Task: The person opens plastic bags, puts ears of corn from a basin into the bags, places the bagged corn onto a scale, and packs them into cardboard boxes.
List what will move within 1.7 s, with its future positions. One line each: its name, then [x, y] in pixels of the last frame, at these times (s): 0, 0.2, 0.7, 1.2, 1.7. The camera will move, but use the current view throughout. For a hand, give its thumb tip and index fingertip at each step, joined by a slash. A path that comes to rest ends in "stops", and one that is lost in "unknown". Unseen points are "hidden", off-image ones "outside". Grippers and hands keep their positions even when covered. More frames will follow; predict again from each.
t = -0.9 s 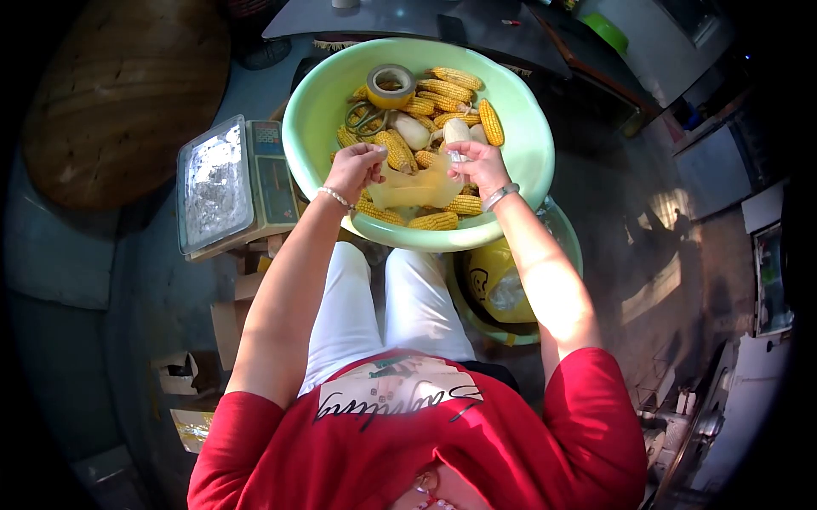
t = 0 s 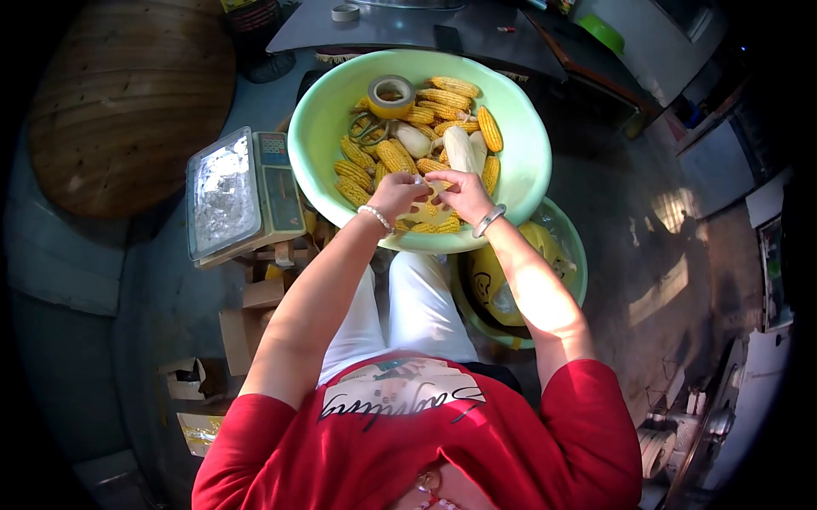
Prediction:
clear plastic bag with corn: [428, 209] [429, 211] [395, 179] [217, 129] [222, 180]
left hand: [426, 184]/[427, 188] [435, 183]/[438, 185] [372, 106]/[377, 110] [182, 78]/[188, 76] [262, 201]/[257, 201]
right hand: [441, 196]/[426, 178] [438, 195]/[427, 173] [470, 207]/[467, 195] [466, 209]/[463, 204] [465, 210]/[463, 205]

